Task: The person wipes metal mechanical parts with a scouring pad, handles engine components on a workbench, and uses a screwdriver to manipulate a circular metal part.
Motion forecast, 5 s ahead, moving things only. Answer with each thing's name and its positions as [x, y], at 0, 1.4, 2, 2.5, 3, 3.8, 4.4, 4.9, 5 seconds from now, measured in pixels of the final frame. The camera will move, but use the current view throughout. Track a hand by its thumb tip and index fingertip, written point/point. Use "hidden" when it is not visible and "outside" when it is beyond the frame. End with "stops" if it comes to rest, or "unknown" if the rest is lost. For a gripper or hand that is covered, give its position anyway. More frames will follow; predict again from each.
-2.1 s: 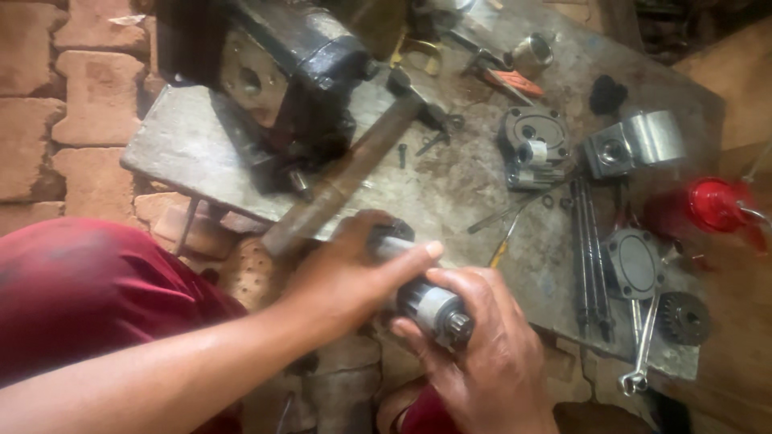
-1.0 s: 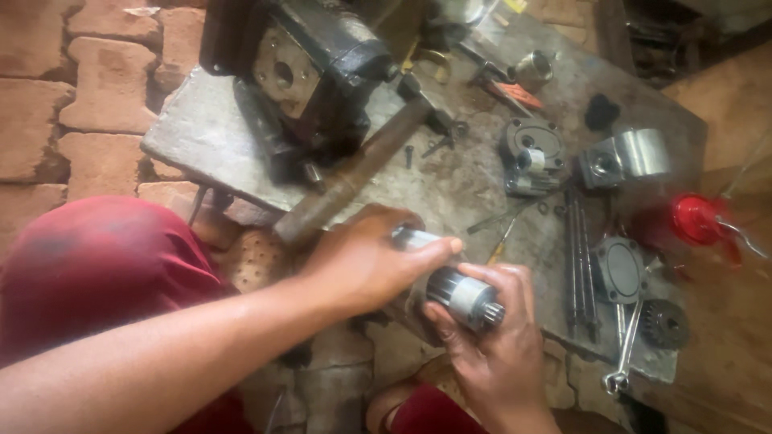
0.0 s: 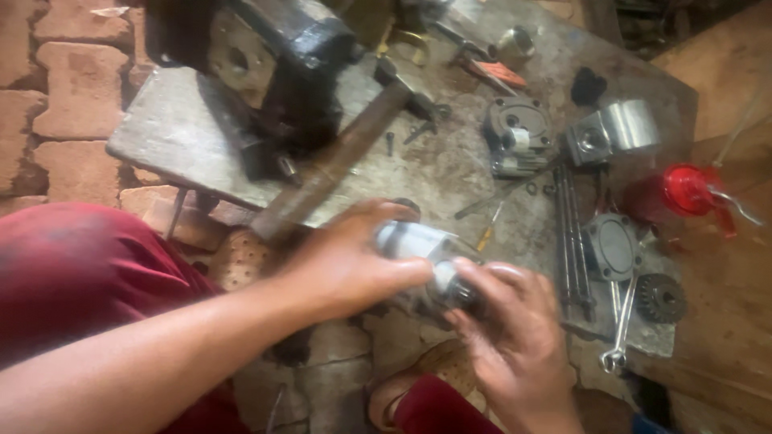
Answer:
silver gear pump housing with black flange: [416, 251] [420, 263] [426, 269] [437, 286] [455, 296] [468, 283] [466, 268] [440, 168] [433, 151]
splined gear shaft with silver bushing: [450, 283] [449, 284] [447, 292] [445, 303] [445, 318] [450, 306] [503, 278] [552, 253] [547, 244]
left hand: [425, 270]/[408, 218] [443, 290]/[405, 215] [441, 298]/[417, 221] [436, 312]/[423, 233] [437, 318]/[447, 235] [445, 319]/[453, 210] [453, 279]/[444, 190] [340, 94]/[464, 111] [331, 97]/[462, 103]
right hand: [447, 319]/[465, 260] [474, 289]/[470, 265] [466, 295]/[464, 269] [488, 303]/[471, 263] [497, 313]/[492, 249] [482, 308]/[506, 237] [488, 340]/[543, 232] [517, 307]/[563, 235] [517, 302]/[547, 241]

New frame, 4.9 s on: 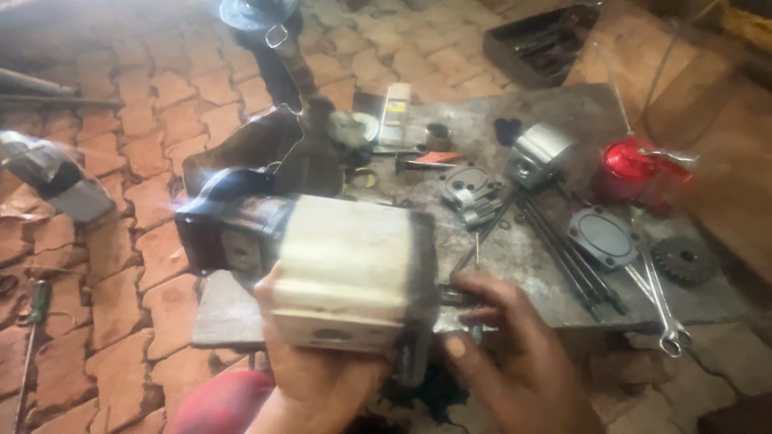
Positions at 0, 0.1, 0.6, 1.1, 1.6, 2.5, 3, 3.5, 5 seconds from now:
silver gear pump housing with black flange: [350, 277] [337, 272] [383, 284] [456, 302] [460, 325] [445, 326] [435, 326] [431, 324] [399, 299]
splined gear shaft with silver bushing: [451, 295] [445, 291] [437, 299] [428, 305] [432, 335] [417, 343] [408, 335] [402, 331] hidden
left hand: [269, 271]/[351, 238] [263, 276]/[344, 237] [288, 264]/[344, 241] [378, 282]/[405, 241] [380, 305]/[406, 247] [375, 312]/[395, 252] [366, 302]/[400, 252] [353, 297]/[400, 250] [392, 291]/[374, 267]
right hand: [454, 344]/[463, 277] [455, 341]/[459, 286] [499, 306]/[489, 260] [532, 325]/[507, 282] [544, 348]/[531, 286] [525, 354]/[513, 281] [515, 347]/[499, 277] [508, 351]/[490, 279] [427, 354]/[444, 307]

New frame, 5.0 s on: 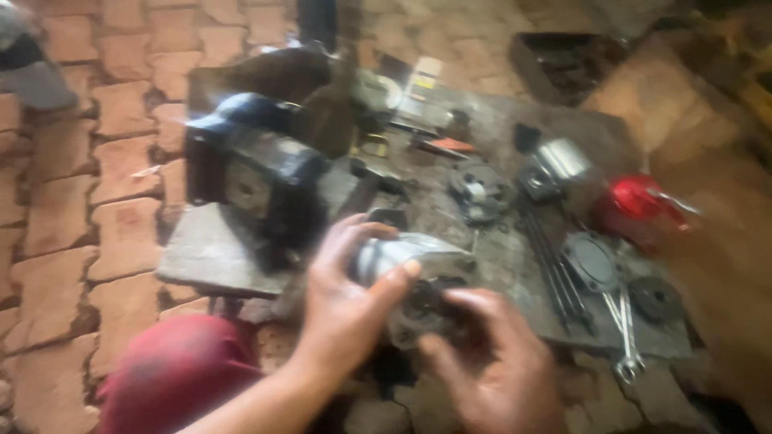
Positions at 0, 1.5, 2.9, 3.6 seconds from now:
silver gear pump housing with black flange: [413, 280] [398, 277] [389, 274] [398, 268]
splined gear shaft with silver bushing: hidden hidden [460, 319] [536, 285]
left hand: [409, 270]/[389, 240] [411, 291]/[381, 243] [411, 268]/[369, 230] [431, 268]/[383, 224]
right hand: [430, 341]/[456, 297] [402, 303]/[409, 297] [499, 337]/[503, 329] [563, 309]/[572, 310]

